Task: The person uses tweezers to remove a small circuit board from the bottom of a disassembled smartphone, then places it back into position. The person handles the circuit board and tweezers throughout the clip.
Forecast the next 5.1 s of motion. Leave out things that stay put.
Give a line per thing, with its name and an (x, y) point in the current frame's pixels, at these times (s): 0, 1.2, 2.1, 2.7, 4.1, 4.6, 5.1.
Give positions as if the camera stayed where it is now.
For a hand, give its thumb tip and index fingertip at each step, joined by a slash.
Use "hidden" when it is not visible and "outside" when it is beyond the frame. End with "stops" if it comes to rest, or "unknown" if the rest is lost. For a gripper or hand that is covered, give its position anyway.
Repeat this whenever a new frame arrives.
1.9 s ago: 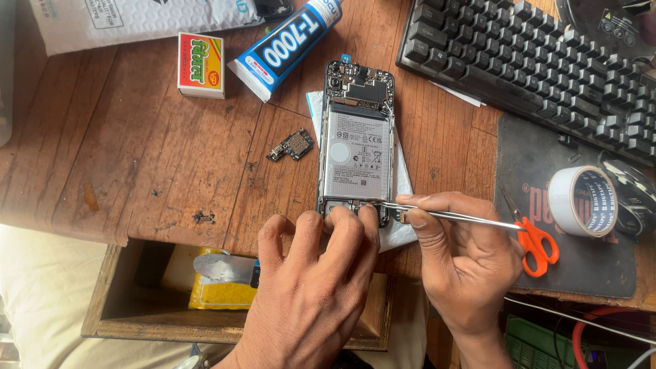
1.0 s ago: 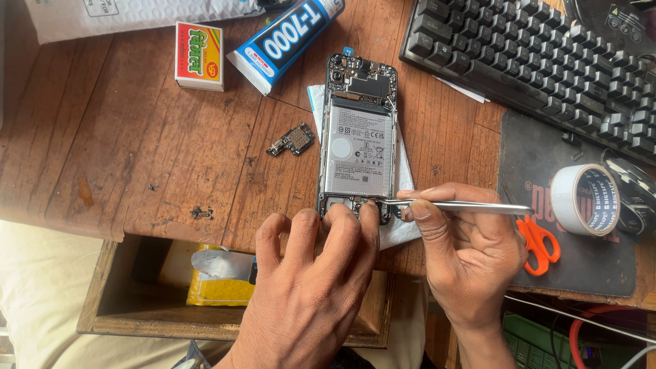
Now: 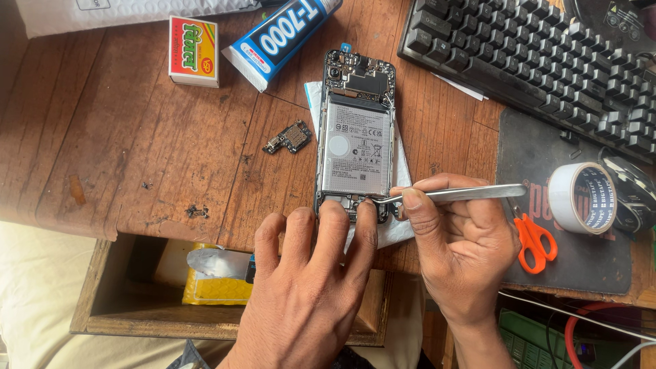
curved metal tweezers: (452, 195) (450, 195) (452, 208) (448, 203) (450, 195) (449, 180) (443, 168)
right hand: (413, 199)/(425, 184) (411, 197)/(424, 182) (409, 203)/(425, 191) (405, 202)/(416, 186) (409, 194)/(422, 184) (412, 184)/(422, 175) (407, 174)/(415, 166)

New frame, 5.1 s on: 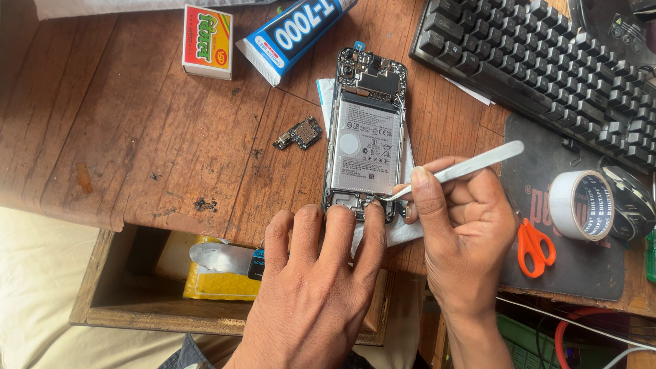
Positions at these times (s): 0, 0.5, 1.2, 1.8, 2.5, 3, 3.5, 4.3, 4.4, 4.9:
curved metal tweezers: (455, 171) (482, 179) (492, 188) (468, 208) (462, 210) (467, 209) (456, 263) (436, 284) (427, 269) (412, 256)
right hand: (420, 175)/(427, 168) (462, 177)/(462, 171) (453, 198)/(478, 171) (426, 211)/(458, 194) (422, 210)/(454, 194) (426, 208)/(450, 186) (433, 252)/(450, 241) (431, 280)/(443, 261) (423, 266)/(435, 252) (407, 246)/(417, 236)

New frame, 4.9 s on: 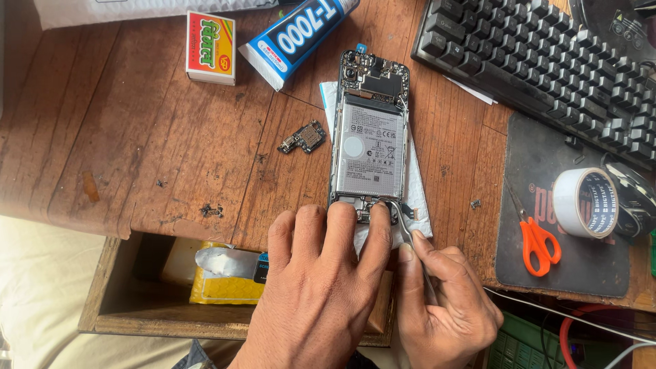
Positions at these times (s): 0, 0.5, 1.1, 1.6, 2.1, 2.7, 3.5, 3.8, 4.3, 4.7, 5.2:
curved metal tweezers: (416, 256) (416, 257) (415, 256) (415, 254) (414, 253) (412, 253) (417, 254) (417, 252) (430, 256) (428, 256) (437, 251)
left hand: (371, 267)/(375, 203) (374, 264)/(374, 202) (371, 265)/(375, 203) (372, 268)/(374, 201) (370, 267)/(373, 202) (369, 267)/(373, 202) (370, 266)/(374, 202) (370, 265)/(374, 200) (364, 265)/(377, 200) (356, 266)/(361, 215) (361, 258)/(356, 227)
right hand: (411, 246)/(421, 236) (411, 248)/(418, 237) (411, 246)/(416, 235) (412, 247)/(420, 228) (408, 246)/(417, 227) (407, 246)/(414, 227) (412, 245)/(420, 228) (411, 245)/(421, 226) (428, 255)/(437, 242) (428, 256)/(435, 244) (442, 253)/(449, 240)

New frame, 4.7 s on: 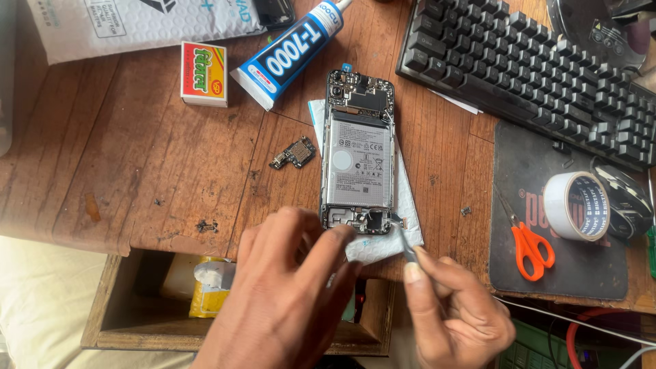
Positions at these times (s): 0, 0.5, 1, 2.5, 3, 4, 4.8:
curved metal tweezers: (417, 269) (427, 263) (476, 235) (492, 249) (400, 277) (395, 255) (426, 211)
small circuit board: (295, 154) (295, 154) (295, 154) (286, 149) (324, 215) (332, 215) (365, 210)
left hand: (344, 281)/(347, 231) (345, 273)/(339, 243) (272, 175)/(262, 129) (286, 176)/(271, 156) (338, 241)/(316, 222) (340, 249)/(336, 207) (384, 232)/(373, 192)
right hand: (418, 269)/(423, 256) (432, 265)/(438, 252) (476, 246)/(478, 235) (484, 259)/(496, 248) (389, 249)/(407, 233) (389, 228)/(401, 217) (409, 215)/(410, 203)

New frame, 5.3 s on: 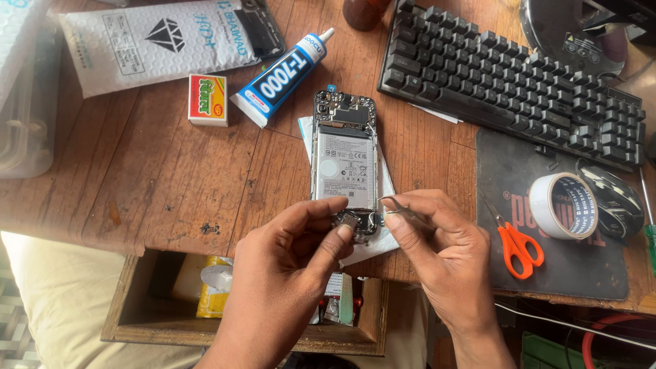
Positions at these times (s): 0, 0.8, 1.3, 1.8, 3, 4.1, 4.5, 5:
curved metal tweezers: (408, 215) (433, 225) (436, 240) (431, 237) (391, 216) (408, 239) (426, 232) (443, 299)
small circuit board: (351, 223) (349, 243) (353, 243) (355, 237) (354, 240) (356, 252) (363, 262) (371, 248)
left hand: (345, 238)/(343, 206) (346, 253)/(344, 225) (346, 258)/(344, 223) (349, 252)/(344, 218) (343, 249)/(350, 217) (346, 248)/(353, 233) (348, 262)/(358, 246) (354, 262)/(354, 233)
right hand: (392, 222)/(389, 206) (419, 237)/(424, 210) (409, 245)/(413, 225) (413, 245)/(415, 219) (388, 226)/(370, 214) (379, 235)/(375, 220) (393, 224)/(394, 199) (400, 281)/(414, 250)

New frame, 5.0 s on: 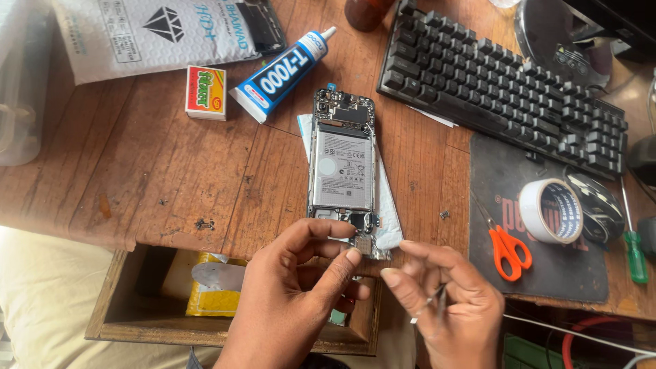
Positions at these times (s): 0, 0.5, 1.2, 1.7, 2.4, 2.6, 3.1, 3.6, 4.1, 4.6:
curved metal tweezers: (435, 298) (418, 290) (430, 272) (435, 268) (432, 263) (433, 261) (436, 259) (436, 254) (437, 249) (436, 246)
small circuit board: (368, 247) (374, 245) (384, 232) (387, 238) (385, 231) (385, 231) (388, 227) stops
left hand: (352, 261)/(351, 232) (356, 266)/(353, 244) (351, 231)/(371, 212) (351, 223)/(372, 216) (346, 235)/(397, 180) (345, 235)/(400, 174) (364, 212)/(390, 160) (360, 212)/(392, 145) (358, 214)/(387, 138) (360, 210)/(381, 133)
right hand: (394, 280)/(408, 250) (378, 258)/(404, 226) (392, 243)/(405, 218) (397, 244)/(410, 219) (397, 239)/(411, 213) (397, 238)/(411, 212) (400, 234)/(414, 211) (399, 231)/(414, 210) stops

